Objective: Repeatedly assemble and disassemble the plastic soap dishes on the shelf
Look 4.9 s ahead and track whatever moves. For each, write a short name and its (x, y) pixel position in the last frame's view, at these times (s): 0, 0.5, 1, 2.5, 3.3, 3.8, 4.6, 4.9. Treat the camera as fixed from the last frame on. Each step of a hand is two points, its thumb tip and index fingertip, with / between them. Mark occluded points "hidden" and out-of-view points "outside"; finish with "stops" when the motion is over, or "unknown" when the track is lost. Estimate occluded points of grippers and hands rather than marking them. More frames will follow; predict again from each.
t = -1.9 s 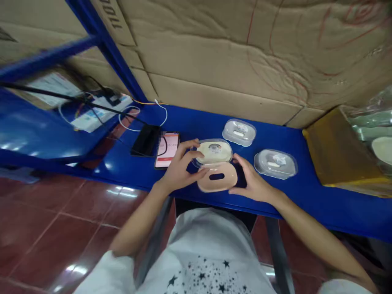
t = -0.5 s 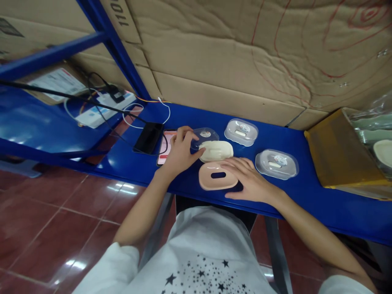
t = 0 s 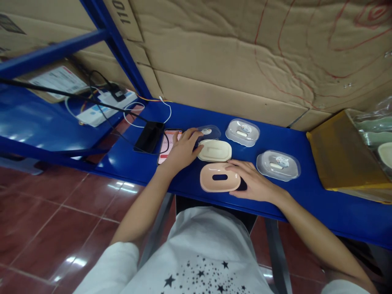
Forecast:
peach soap dish tray with slot: (220, 177) (231, 172) (236, 166) (222, 174) (223, 171) (226, 171) (219, 151) (213, 122)
clear soap dish lid with sticker: (206, 133) (204, 131) (204, 131) (206, 132) (223, 168) (226, 168) (219, 148) (213, 119)
cream soap dish base: (215, 151) (214, 151) (221, 180) (222, 174) hidden hidden hidden hidden
left hand: (201, 145)/(203, 136) (207, 165)/(209, 149) (208, 184)/(213, 177) (208, 146)/(207, 127) (215, 185)/(217, 164) (220, 185)/(224, 163) (214, 160)/(215, 144) (209, 130)/(211, 114)
right hand: (232, 191)/(224, 170) (241, 188)/(241, 169) (242, 183)/(247, 164) (231, 189)/(231, 165) (233, 188)/(236, 160) (234, 186)/(236, 162) (236, 179)/(238, 155) (237, 180)/(235, 158)

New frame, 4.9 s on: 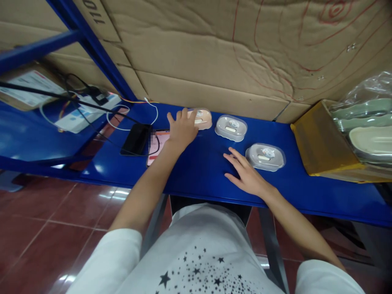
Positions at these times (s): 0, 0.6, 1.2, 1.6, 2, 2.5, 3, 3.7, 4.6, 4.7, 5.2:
grey soap dish tray with slot: (265, 158) (261, 159) (228, 168) (219, 170) (217, 165) (241, 155) (247, 167) (235, 166) (211, 170) stops
clear soap dish lid with sticker: (267, 154) (263, 155) (234, 147) (225, 145) (224, 143) (224, 143) (224, 143) (224, 143) (224, 143) (224, 143) (228, 146)
cream soap dish base: hidden hidden (228, 168) (219, 170) (215, 175) (213, 168) (205, 172) (197, 157) (212, 172) (212, 171) (212, 169)
left hand: (197, 128)/(197, 113) (221, 172)/(229, 155) (218, 185)/(220, 165) (207, 183)/(210, 172) (207, 177)/(210, 164) (203, 181)/(205, 176) (195, 184)/(196, 180) (189, 172)/(189, 170) (204, 184)/(205, 170) (203, 185)/(204, 173) (204, 184)/(198, 174)
right hand: (227, 174)/(223, 154) (262, 171)/(265, 146) (234, 158)/(235, 142) (231, 153)/(227, 141) (220, 182)/(216, 169) (243, 170)/(243, 160) (246, 181)/(244, 167) (239, 181)/(231, 172) (214, 186)/(209, 176) (224, 173)/(219, 162) (232, 160)/(232, 145)

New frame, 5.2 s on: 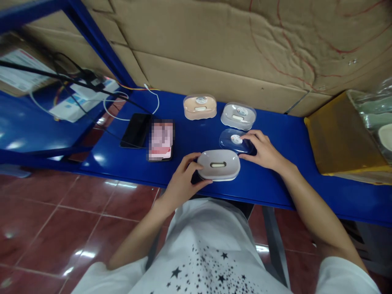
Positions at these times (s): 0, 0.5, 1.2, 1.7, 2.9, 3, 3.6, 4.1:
grey soap dish tray with slot: (218, 165) (222, 164) (224, 166) stops
clear soap dish lid with sticker: (236, 140) (233, 156) (229, 158) (227, 162) stops
left hand: (209, 180)/(203, 171) (212, 177)/(208, 171) (212, 181)/(210, 176) (215, 180)/(211, 161) (215, 182)/(214, 157) (215, 181)/(214, 156) (215, 180)/(214, 156) (216, 177)/(213, 152)
right hand: (239, 156)/(240, 140) (239, 172)/(241, 152) (237, 175)/(238, 155) (234, 180)/(235, 158) (233, 185)/(231, 164) (233, 183)/(231, 162) (232, 182)/(230, 162) (235, 181)/(232, 162)

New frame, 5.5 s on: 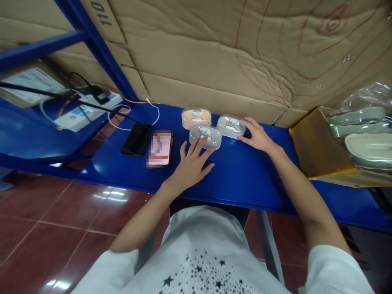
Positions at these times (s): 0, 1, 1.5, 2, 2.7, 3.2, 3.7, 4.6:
grey soap dish tray with slot: (231, 128) (228, 176) (221, 177) (224, 172) (230, 160) (225, 167) (219, 175) (219, 171)
clear soap dish lid with sticker: (232, 124) (240, 154) (244, 145) (244, 145) (244, 145) (244, 145) (244, 145) (242, 149)
cream soap dish base: hidden (228, 177) (222, 179) (216, 186) (210, 190) (216, 183) (219, 177) (218, 172)
left hand: (212, 163)/(216, 149) (217, 190)/(221, 178) (215, 192)/(214, 181) (216, 192)/(214, 164) (200, 201)/(202, 190) (214, 192)/(208, 158) (209, 189)/(212, 179) (205, 184)/(211, 181)
right hand: (238, 138)/(239, 120) (240, 166)/(245, 152) (233, 188)/(227, 170) (229, 189)/(224, 176) (231, 178)/(229, 160) (233, 183)/(227, 173) (227, 195)/(220, 182) (246, 160)/(245, 143)

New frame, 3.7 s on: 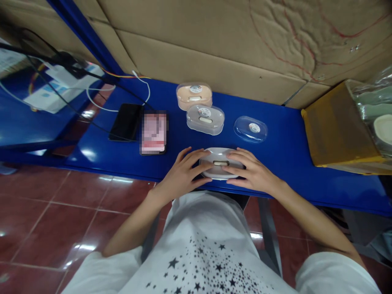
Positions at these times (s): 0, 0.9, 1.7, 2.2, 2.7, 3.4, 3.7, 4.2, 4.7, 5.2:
peach soap dish tray with slot: (194, 96) (194, 96) (194, 96) (194, 96) (194, 96) (194, 96) (194, 96) (196, 97) (197, 117) (195, 116)
clear soap dish lid with sticker: (195, 92) (195, 92) (195, 92) (195, 92) (195, 92) (195, 92) (195, 92) (196, 94) (198, 109) (199, 93)
grey soap dish tray with slot: (205, 120) (205, 120) (205, 120) (205, 120) (205, 120) (205, 120) (207, 121) (220, 125) (235, 121) (231, 135)
clear soap dish lid with sticker: (205, 115) (205, 115) (205, 115) (205, 115) (205, 115) (205, 115) (207, 116) (221, 120) (236, 116) (232, 128)
grey soap dish tray with slot: (221, 163) (221, 159) (220, 157) (219, 157) (218, 158) (254, 127) (272, 122) stops
clear soap dish lid with sticker: (251, 129) (248, 134) (221, 154) (219, 153) (219, 154) (256, 122) (278, 121) stops
left hand: (210, 177)/(213, 166) (206, 171)/(212, 169) (210, 172)/(207, 151) (209, 169)/(209, 150) (209, 171)/(208, 152) (205, 149)/(209, 133) (193, 122)/(203, 106) (198, 107)/(193, 89) (201, 119)/(193, 103) (203, 105)/(197, 92)
right hand: (229, 183)/(221, 170) (252, 146)/(252, 127) (227, 173)/(224, 149) (227, 171)/(221, 147) (225, 173)/(222, 149) (257, 138)/(260, 117) (222, 138)/(217, 116) (227, 137)/(225, 125) (241, 129)/(240, 119) (235, 142)/(234, 128)

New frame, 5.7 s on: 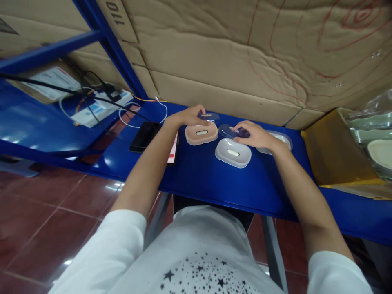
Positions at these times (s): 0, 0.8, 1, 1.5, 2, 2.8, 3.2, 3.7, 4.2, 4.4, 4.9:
peach soap dish tray with slot: (202, 132) (202, 132) (202, 132) (211, 139) (203, 132) (210, 142) (212, 134) (208, 129) (209, 128) (208, 130) (207, 136)
grey soap dish tray with slot: (233, 153) (233, 153) (233, 153) (233, 153) (233, 153) (233, 153) (233, 153) (233, 153) (232, 161) (232, 160) (233, 156)
clear soap dish lid with sticker: (279, 140) (279, 140) (279, 140) (271, 148) (269, 130) (262, 131) stops
left hand: (209, 126)/(205, 116) (207, 132)/(206, 121) (209, 136)/(209, 128) (205, 163)/(219, 150) (222, 171)/(227, 155) (207, 165)/(216, 148) (209, 158)/(212, 145) (206, 151)/(210, 137) (205, 147)/(212, 140) (205, 149)/(212, 141) (205, 156)/(210, 145)
right hand: (234, 140)/(233, 132) (234, 147)/(228, 138) (250, 149)/(244, 134) (268, 160)/(266, 138) (265, 139)/(263, 126) (230, 163)/(221, 153) (232, 158)/(225, 146) (214, 190)/(207, 175) (235, 191)/(224, 178) (233, 188)/(226, 183) (239, 182)/(228, 179)

